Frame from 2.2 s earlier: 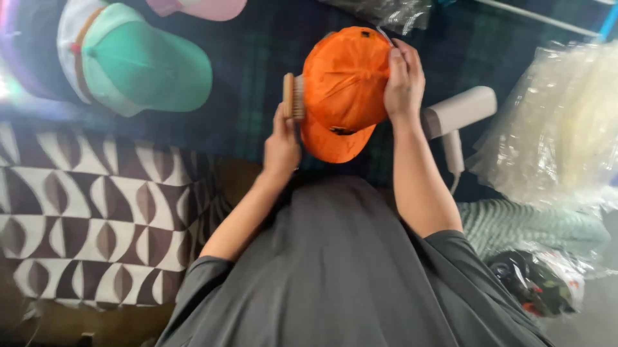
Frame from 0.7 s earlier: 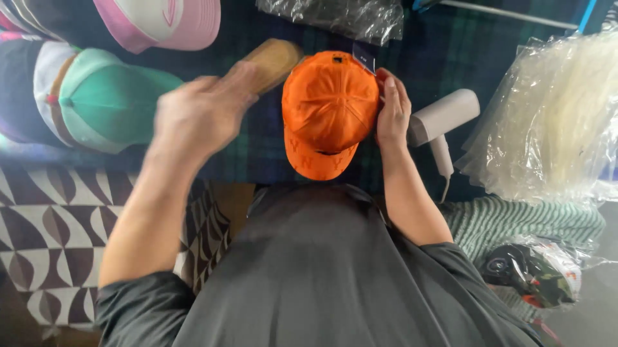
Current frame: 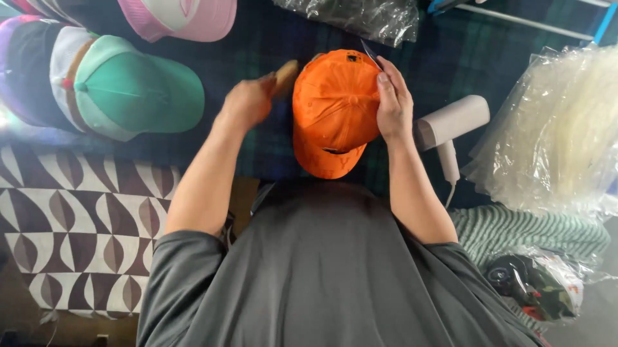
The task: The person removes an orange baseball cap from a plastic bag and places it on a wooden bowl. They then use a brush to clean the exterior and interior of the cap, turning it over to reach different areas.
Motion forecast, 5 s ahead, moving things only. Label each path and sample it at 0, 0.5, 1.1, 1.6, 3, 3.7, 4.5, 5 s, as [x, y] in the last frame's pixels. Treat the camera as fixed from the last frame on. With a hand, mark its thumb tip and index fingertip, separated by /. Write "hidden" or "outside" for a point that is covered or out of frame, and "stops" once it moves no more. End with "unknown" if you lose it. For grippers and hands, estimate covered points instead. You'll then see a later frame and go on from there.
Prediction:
orange baseball cap: [336, 110] [341, 120] [341, 120] [340, 115] [338, 108] [339, 116] [350, 124] [347, 123]
wooden brush: [282, 81] [270, 125] [370, 124] [304, 170] [411, 144] [403, 130] [398, 123] [403, 98]
left hand: [279, 81]/[279, 69] [268, 143]/[257, 125] [283, 147]/[282, 133] [267, 134]/[296, 137] [293, 136]/[297, 134] [294, 134]/[292, 129] [334, 71]/[339, 53] [333, 69]/[337, 51]
right hand: [381, 74]/[378, 59] [385, 104]/[396, 90] [339, 164]/[355, 141] [325, 186]/[323, 166] [401, 166]/[409, 164] [402, 155]/[401, 153] [403, 147]/[391, 144] [409, 119]/[397, 125]

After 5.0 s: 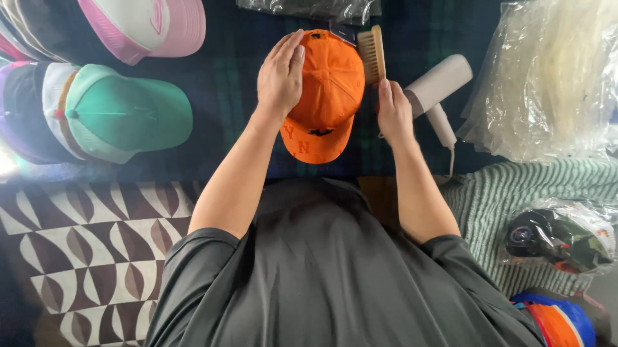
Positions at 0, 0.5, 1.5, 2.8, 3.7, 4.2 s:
wooden brush: [375, 62] [383, 62] [373, 74] [379, 75] [274, 132] [310, 140]
left hand: [299, 45]/[300, 28] [299, 47]/[301, 31] [297, 45]/[300, 29] [282, 50]/[289, 36] [288, 144]/[279, 127] [307, 152]/[296, 133]
right hand: [384, 81]/[376, 91] [391, 86]/[383, 92] [379, 100]/[374, 106] [386, 99]/[380, 102] [296, 157]/[301, 139] [351, 80]/[355, 60]

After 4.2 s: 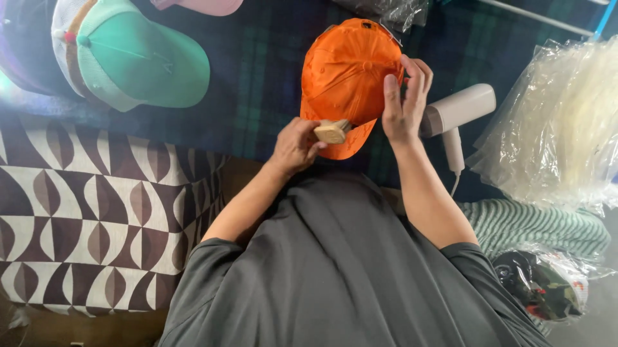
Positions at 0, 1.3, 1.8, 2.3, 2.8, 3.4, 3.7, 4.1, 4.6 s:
wooden brush: [329, 132] [373, 50] [337, 25] [381, 50] [299, 33] [349, 4] outside outside [495, 5]
left hand: [324, 143]/[316, 122] [357, 63]/[357, 34] [323, 25]/[314, 11] [369, 60]/[364, 29] [285, 44]/[284, 37] outside/[332, 15] outside outside [400, 34]/outside
right hand: [391, 78]/[399, 60] [387, 77]/[399, 53] [393, 40]/[382, 29] [397, 28]/[381, 23] [397, 30]/[387, 20] [405, 35]/[392, 31] [384, 25]/outside [413, 22]/[422, 7] [452, 55]/[469, 29]

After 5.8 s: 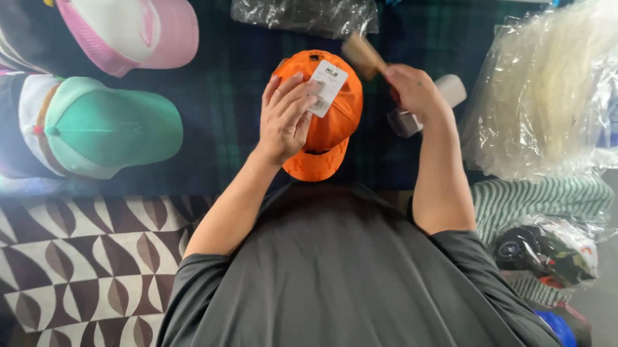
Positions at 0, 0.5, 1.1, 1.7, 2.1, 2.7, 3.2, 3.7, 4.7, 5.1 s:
wooden brush: [367, 58] [351, 112] [387, 94] [366, 92] [364, 123] [358, 48] [385, 53] [349, 75] [308, 94] [341, 90]
left hand: [313, 107]/[317, 101] [302, 104]/[307, 96] [305, 96]/[304, 86] [297, 82]/[295, 73] [296, 82]/[294, 73] [290, 78]/[289, 76] [268, 78]/[266, 65] [267, 81]/[265, 63] [334, 126]/[313, 94] [323, 99]/[325, 65]
right hand: [390, 82]/[381, 81] [377, 141]/[376, 122] [385, 123]/[384, 109] [367, 113]/[360, 115] [364, 148]/[356, 144] [381, 71]/[377, 63] [401, 83]/[407, 63] [375, 102]/[378, 80] [328, 135]/[330, 128] [359, 77]/[351, 68]

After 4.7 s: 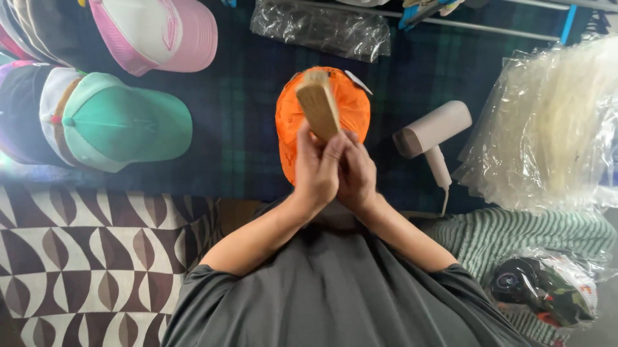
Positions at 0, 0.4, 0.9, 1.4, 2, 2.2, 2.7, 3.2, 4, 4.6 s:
wooden brush: [320, 110] [351, 109] [350, 83] [313, 81] [267, 137] [276, 132] [293, 108] [271, 139] [293, 167] [291, 198]
left hand: [342, 143]/[324, 110] [333, 116]/[338, 84] [340, 73]/[340, 62] [297, 82]/[299, 69] [260, 145]/[258, 134] [269, 149]/[263, 128] [281, 123]/[274, 98] [271, 158]/[259, 133] [291, 187]/[282, 179] [254, 164]/[293, 162]
right hand: [335, 151]/[338, 144] [370, 98]/[363, 89] [374, 99]/[371, 85] [364, 92]/[360, 78] [364, 92]/[359, 80] [364, 94]/[359, 80] [368, 98]/[365, 84] [372, 102]/[364, 88] [299, 208]/[307, 178] [305, 204]/[314, 197]

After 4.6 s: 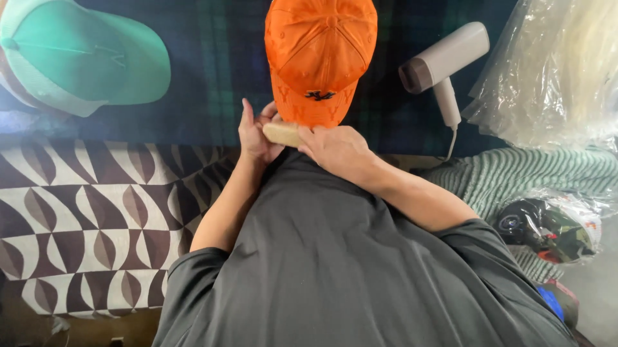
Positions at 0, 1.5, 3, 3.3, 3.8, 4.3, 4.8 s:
wooden brush: [286, 134] [337, 108] [392, 71] [390, 78] [390, 60] [390, 60] hidden
left hand: [242, 98]/[286, 96] [276, 106]/[281, 108] [278, 105]/[283, 107] [278, 105]/[281, 107] [265, 86]/[266, 77] [276, 78]/[269, 60] [278, 79]/[266, 54]
right hand: [302, 141]/[311, 133] [353, 124]/[366, 119] [388, 101]/[395, 92] [381, 107]/[399, 95] [371, 75]/[377, 60] [367, 66]/[369, 45] [368, 64]/[374, 40]

